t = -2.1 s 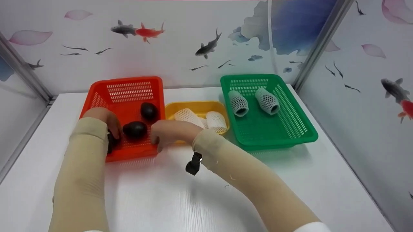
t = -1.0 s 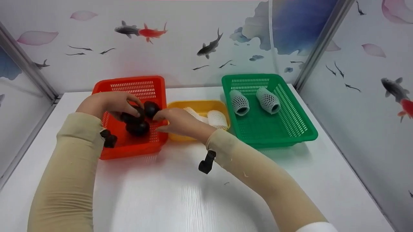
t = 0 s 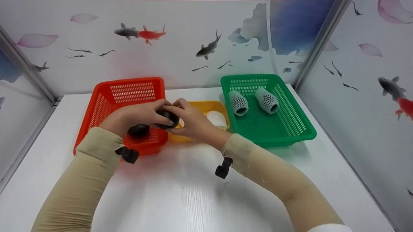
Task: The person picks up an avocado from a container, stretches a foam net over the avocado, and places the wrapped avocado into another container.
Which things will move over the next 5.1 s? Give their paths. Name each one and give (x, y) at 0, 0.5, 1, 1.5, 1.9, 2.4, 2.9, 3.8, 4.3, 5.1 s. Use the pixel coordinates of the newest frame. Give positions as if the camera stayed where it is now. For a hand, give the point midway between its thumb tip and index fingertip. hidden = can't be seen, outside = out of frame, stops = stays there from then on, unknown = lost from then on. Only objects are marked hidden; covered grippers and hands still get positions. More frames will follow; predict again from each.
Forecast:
dark avocado: (167, 118) (180, 121) (194, 129) (201, 138) (201, 145) (199, 148) (199, 149) (198, 151) (199, 154) (201, 160)
left hand: (177, 118) (187, 116) (196, 124) (205, 137) (203, 144) (200, 149) (201, 150) (201, 151) (201, 154) (205, 159)
right hand: (168, 121) (184, 122) (196, 131) (202, 140) (206, 146) (207, 149) (209, 151) (208, 151) (209, 150) (217, 135)

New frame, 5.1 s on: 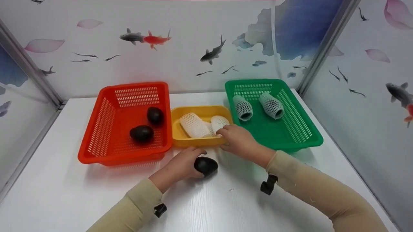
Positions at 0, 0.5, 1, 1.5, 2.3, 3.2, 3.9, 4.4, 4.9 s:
white foam net sleeve: (220, 124) (219, 125) (218, 124) (220, 124) (226, 119) (215, 134) (209, 138) (215, 140) (221, 141)
left hand: (209, 165) (211, 166) (213, 160) (210, 147) (207, 137) (214, 140) (212, 140) (219, 147) (215, 144)
right hand: (222, 141) (224, 139) (227, 137) (226, 130) (237, 119) (237, 122) (220, 140) (221, 138) (223, 142)

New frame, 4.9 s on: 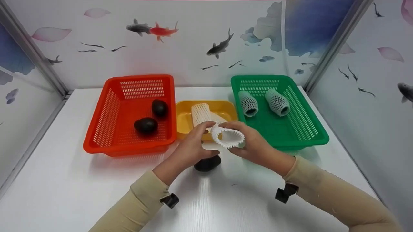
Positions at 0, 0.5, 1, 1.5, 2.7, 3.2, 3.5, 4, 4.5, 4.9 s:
dark avocado: (207, 162) (207, 162) (207, 162) (207, 162) (209, 159) (208, 148) (204, 142) stops
white foam net sleeve: (226, 136) (221, 132) (219, 138) (224, 150) (234, 149) (236, 143) (238, 139) (231, 137) (223, 138) (223, 138)
left hand: (220, 139) (215, 139) (216, 142) (225, 146) (210, 160) (211, 149) (207, 144) (206, 143) (208, 142) (211, 141)
right hand: (228, 137) (231, 131) (224, 139) (227, 147) (236, 144) (238, 141) (240, 138) (234, 138) (224, 139) (220, 140)

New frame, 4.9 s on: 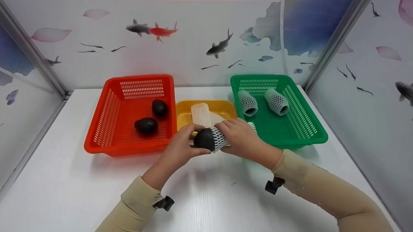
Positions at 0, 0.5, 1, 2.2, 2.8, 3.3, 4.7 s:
dark avocado: (206, 139) (206, 139) (204, 138) (209, 139) (209, 140) (212, 139) (205, 123)
white foam net sleeve: (223, 137) (221, 137) (219, 137) (220, 138) (216, 138) (216, 139) (205, 118)
left hand: (211, 140) (212, 140) (210, 139) (203, 140) (204, 140) (207, 139) (203, 125)
right hand: (220, 139) (215, 139) (216, 138) (219, 139) (214, 140) (212, 140) (215, 132)

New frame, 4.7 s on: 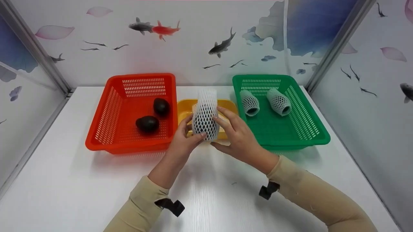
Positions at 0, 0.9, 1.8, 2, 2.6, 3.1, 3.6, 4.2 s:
dark avocado: (206, 122) (207, 124) (211, 118) (213, 118) (217, 119) (238, 119) (260, 111) (271, 101)
white foam net sleeve: (206, 117) (206, 118) (211, 111) (213, 113) (217, 113) (233, 114) (254, 107) (266, 97)
left hand: (204, 124) (211, 120) (200, 115) (202, 117) (210, 121) (230, 126) (254, 133) (269, 146)
right hand: (216, 131) (218, 131) (224, 123) (225, 121) (232, 122) (239, 124) (261, 110) (273, 95)

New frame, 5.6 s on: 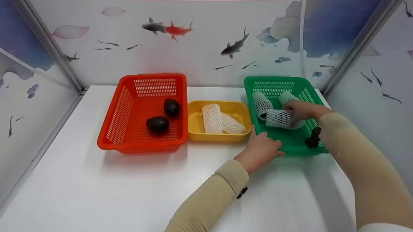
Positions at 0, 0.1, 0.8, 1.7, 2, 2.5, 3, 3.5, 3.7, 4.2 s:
white foam net sleeve: (283, 119) (282, 119) (282, 118) (284, 121) (287, 123) (295, 133) stops
left hand: (283, 152) (282, 152) (283, 152) (282, 152) (282, 152) (274, 145) (247, 130) (213, 121) (201, 120) (181, 124)
right hand: (287, 119) (287, 120) (285, 118) (285, 118) (282, 118) (275, 121) (261, 121) (233, 124) (219, 126) (185, 143)

